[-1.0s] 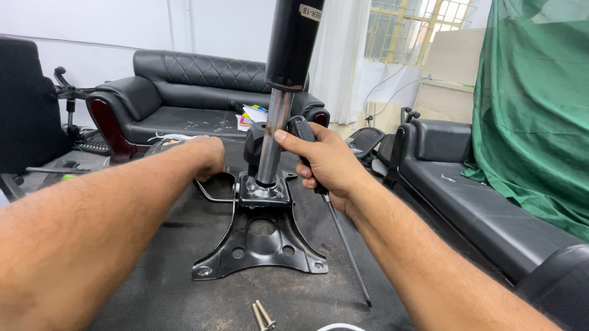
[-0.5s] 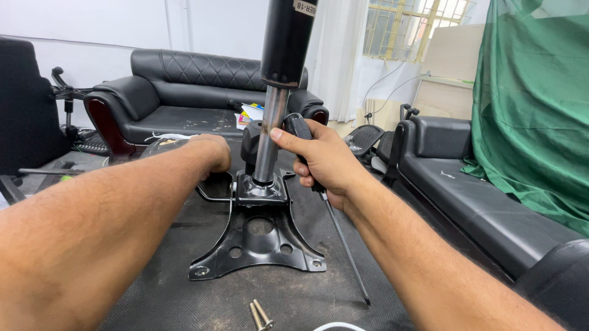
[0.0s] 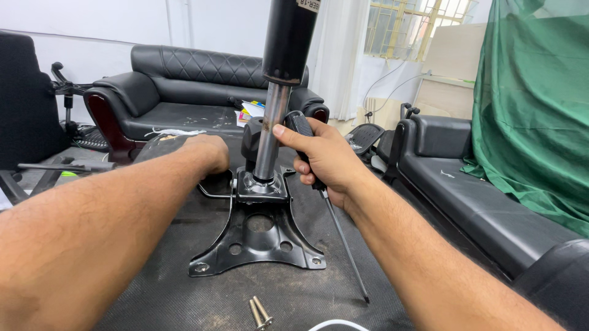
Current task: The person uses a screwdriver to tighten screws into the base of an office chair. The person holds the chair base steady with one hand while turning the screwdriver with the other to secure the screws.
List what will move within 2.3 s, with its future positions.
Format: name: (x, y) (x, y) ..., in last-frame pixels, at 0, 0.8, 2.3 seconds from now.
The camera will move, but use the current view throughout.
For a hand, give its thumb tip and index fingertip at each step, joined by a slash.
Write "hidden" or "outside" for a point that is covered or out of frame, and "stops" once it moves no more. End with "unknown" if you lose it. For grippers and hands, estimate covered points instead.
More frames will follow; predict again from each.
left hand: (213, 163)/(211, 168) (215, 165)/(218, 156) (217, 195)/(220, 192)
right hand: (277, 129)/(280, 137) (282, 119)/(275, 135) (421, 300)/(420, 293)

